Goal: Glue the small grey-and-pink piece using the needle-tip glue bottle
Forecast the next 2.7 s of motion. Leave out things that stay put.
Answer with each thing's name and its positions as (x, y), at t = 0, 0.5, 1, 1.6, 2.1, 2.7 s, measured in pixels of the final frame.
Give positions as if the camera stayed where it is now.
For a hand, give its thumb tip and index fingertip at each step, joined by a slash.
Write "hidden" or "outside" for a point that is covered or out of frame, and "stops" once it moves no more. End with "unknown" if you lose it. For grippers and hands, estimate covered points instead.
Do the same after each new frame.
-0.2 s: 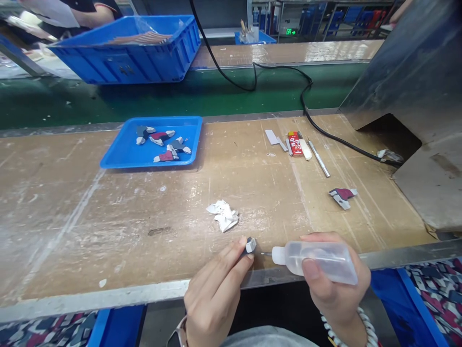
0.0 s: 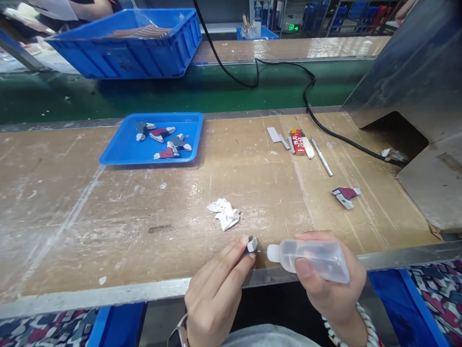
translucent needle-tip glue bottle: (312, 259) (309, 256) (316, 259) (334, 261) (336, 266) (327, 267)
small grey-and-pink piece: (251, 245) (252, 246) (251, 246) (262, 260) (263, 254) (259, 249)
left hand: (231, 265)/(253, 260) (234, 264)/(253, 260) (237, 265)/(255, 261) (258, 275)/(262, 261) (256, 264)/(259, 267) (251, 257)/(254, 264)
right hand: (290, 259)/(298, 249) (290, 255)/(296, 248) (301, 256)/(305, 248) (313, 256)/(317, 244) (312, 258)/(318, 254) (301, 262)/(306, 255)

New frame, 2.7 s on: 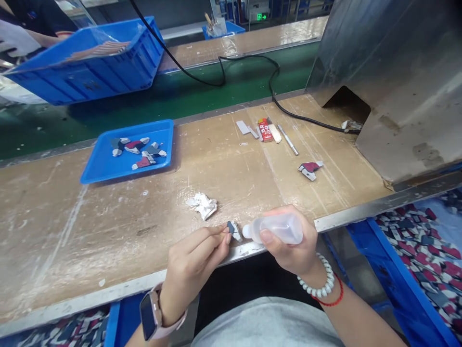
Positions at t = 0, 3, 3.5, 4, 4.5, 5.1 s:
translucent needle-tip glue bottle: (276, 229) (280, 201) stops
small grey-and-pink piece: (233, 230) outside outside outside (254, 301) (242, 285)
left hand: (227, 239)/(229, 244) outside outside outside/(268, 345) (259, 337)/(269, 300) (250, 307)/(258, 282)
right hand: (258, 230)/(265, 225) outside/(255, 321) outside/(256, 336) outside/(245, 331) (262, 287)/(243, 299) (251, 270)/(226, 295)

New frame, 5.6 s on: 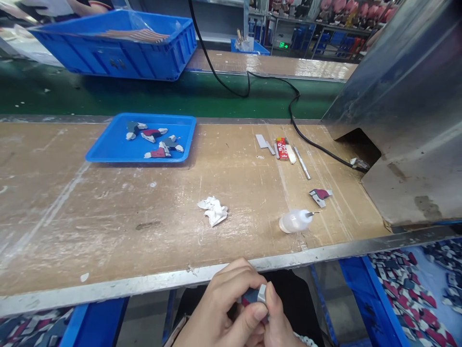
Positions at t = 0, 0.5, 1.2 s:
left hand: (267, 319)/(269, 293) (270, 304)/(271, 298) (271, 301)/(273, 295)

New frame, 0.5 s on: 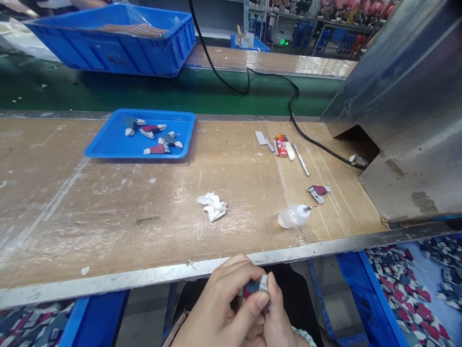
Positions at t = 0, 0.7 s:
right hand: (268, 271)/(233, 302) (268, 267)/(226, 275)

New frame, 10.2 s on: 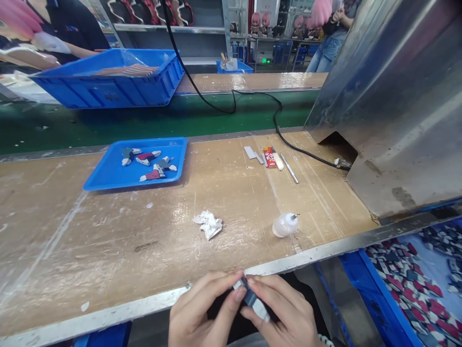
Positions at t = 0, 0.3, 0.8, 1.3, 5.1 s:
translucent needle-tip glue bottle: (284, 226) (284, 226) (284, 224) (297, 247) (305, 242)
small grey-and-pink piece: (251, 298) (229, 271) (231, 269) (233, 258) hidden
left hand: (237, 290)/(246, 282) (228, 260)/(236, 255) (229, 265)/(237, 246) (237, 262)/(232, 235) unknown
right hand: (246, 322)/(245, 289) (298, 257)/(304, 248) (272, 234)/(282, 219) (300, 260)/(298, 236) (309, 250)/(307, 239)

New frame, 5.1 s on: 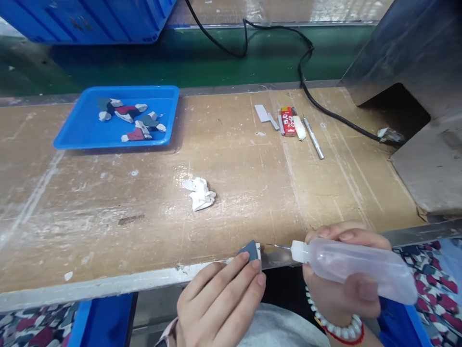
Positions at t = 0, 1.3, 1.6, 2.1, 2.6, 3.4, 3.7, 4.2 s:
translucent needle-tip glue bottle: (355, 268) (352, 271) (343, 271) (342, 276) (365, 279) (362, 279) (363, 283) (329, 310)
small grey-and-pink piece: hidden (264, 251) (264, 251) (263, 248) (263, 245) (260, 229) (265, 227) (268, 230)
right hand: (342, 263)/(335, 241) (330, 267)/(338, 255) (315, 268)/(331, 256) (315, 279)/(327, 256) (349, 281)/(348, 253) (352, 282)/(350, 253) (343, 282)/(355, 256) (279, 298)/(318, 291)

